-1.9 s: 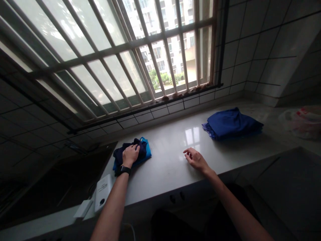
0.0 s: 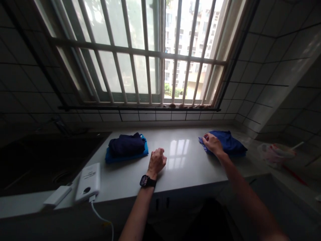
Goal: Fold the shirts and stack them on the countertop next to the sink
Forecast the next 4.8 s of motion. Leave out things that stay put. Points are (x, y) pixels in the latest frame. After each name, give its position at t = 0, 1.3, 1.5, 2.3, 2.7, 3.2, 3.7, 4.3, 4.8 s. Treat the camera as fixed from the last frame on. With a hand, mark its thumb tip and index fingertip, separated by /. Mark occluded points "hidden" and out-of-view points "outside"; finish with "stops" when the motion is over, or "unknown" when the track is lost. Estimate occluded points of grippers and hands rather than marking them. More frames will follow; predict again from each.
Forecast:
blue polo shirt with striped trim: (226, 142) (209, 145) (201, 142) (178, 164) (185, 156) (180, 159) (180, 160) (181, 161) (184, 163)
left hand: (162, 156)/(165, 154) (172, 163)/(171, 156) (173, 164)/(172, 155) unknown
right hand: (203, 139)/(203, 139) (208, 134)/(207, 135) (206, 130)/(204, 129) (187, 125)/(193, 135) (200, 130)/(197, 127) (183, 166)/(175, 165) (200, 145)/(195, 141) (187, 178)/(180, 173) (194, 168)/(188, 158)

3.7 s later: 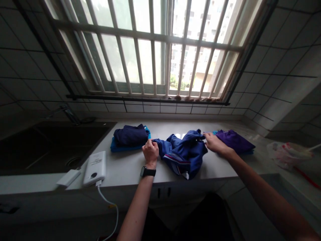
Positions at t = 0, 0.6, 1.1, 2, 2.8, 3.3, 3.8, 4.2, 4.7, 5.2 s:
blue polo shirt with striped trim: (183, 153) (184, 154) (186, 157) (186, 157) (187, 183) (180, 181) (182, 187) (177, 162) (175, 165) (176, 162)
left hand: (153, 143)/(155, 141) (170, 151)/(168, 145) (170, 151)/(172, 151) (173, 150)/(171, 152) (169, 155)/(173, 151) (173, 137)/(179, 148) (178, 149)/(170, 147) (163, 123)/(161, 117) (167, 153)/(163, 145) (165, 150)/(162, 143)
right hand: (205, 139)/(199, 135) (188, 171)/(182, 166) (196, 162)/(191, 152) (193, 154)/(192, 155) (200, 167)/(200, 165) (192, 161)/(179, 158) unknown

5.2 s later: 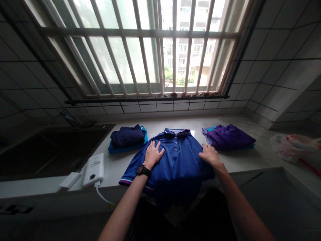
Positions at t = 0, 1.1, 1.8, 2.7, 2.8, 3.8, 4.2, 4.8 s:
blue polo shirt with striped trim: (174, 161) (176, 163) (176, 163) (175, 163) (177, 162) (183, 163) (181, 163) (175, 165)
right hand: (201, 153)/(200, 147) (183, 148)/(182, 141) (183, 148)/(182, 142) (188, 147)/(186, 140) (199, 146)/(197, 140) (230, 143)/(234, 145) (225, 149)/(228, 155) (201, 144)/(195, 142)

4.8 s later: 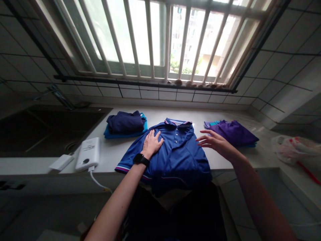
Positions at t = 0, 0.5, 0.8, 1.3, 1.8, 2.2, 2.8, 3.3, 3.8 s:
left hand: (162, 139)/(159, 131) (162, 139)/(159, 132) (161, 138)/(160, 132) (161, 138)/(160, 132) (165, 142)/(166, 135) (165, 141)/(165, 135) (171, 147)/(181, 145) (165, 140)/(170, 139) (171, 146)/(176, 148)
right hand: (206, 138)/(198, 135) (191, 140)/(191, 139) (197, 131)/(195, 129) (184, 136)/(182, 131) (182, 139)/(183, 132) (189, 133)/(187, 133) (192, 133)/(189, 128) (197, 133)/(197, 127) (195, 137)/(189, 133)

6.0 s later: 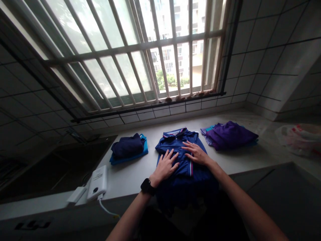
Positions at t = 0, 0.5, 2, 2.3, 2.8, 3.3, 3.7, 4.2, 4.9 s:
blue polo shirt with striped trim: (183, 165) (182, 163) (179, 163) (180, 165) (178, 160) (175, 161) (176, 166) (177, 158) (176, 160)
left hand: (178, 164)/(178, 153) (170, 157)/(170, 148) (163, 138)/(161, 136) (166, 135)/(164, 136) (165, 121)/(163, 121) (151, 153)/(156, 151) (158, 185)/(165, 181) (158, 149)/(163, 147) (159, 179)/(167, 177)
right hand: (186, 153)/(181, 147) (185, 150)/(180, 145) (183, 134)/(192, 124) (182, 130)/(186, 125) (179, 124)/(180, 115) (192, 150)/(194, 149) (199, 176)/(196, 176) (190, 144)/(189, 144) (206, 171)/(203, 173)

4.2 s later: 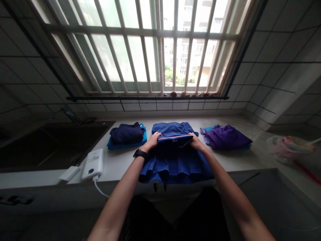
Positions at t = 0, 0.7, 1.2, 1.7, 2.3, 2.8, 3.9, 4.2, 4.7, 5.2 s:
blue polo shirt with striped trim: (175, 151) (175, 153) (176, 153) (175, 152) (173, 152) (169, 144) (174, 152) (174, 154) (176, 157) (177, 144)
left hand: (158, 141)/(163, 140) (157, 169)/(164, 168) (152, 171)/(159, 171) (159, 164)/(160, 155) (159, 165)/(159, 156) (168, 158)/(161, 153) (160, 173)/(156, 161) (156, 177)/(157, 168) (144, 177)/(152, 172) (159, 145)/(159, 138)
right hand: (190, 141)/(189, 140) (202, 167)/(199, 168) (207, 172)/(199, 171) (196, 167)/(195, 158) (195, 157)/(191, 150) (189, 138)/(184, 132) (197, 167)/(189, 163) (193, 176)/(186, 165) (206, 181)/(194, 175) (192, 145)/(189, 136)

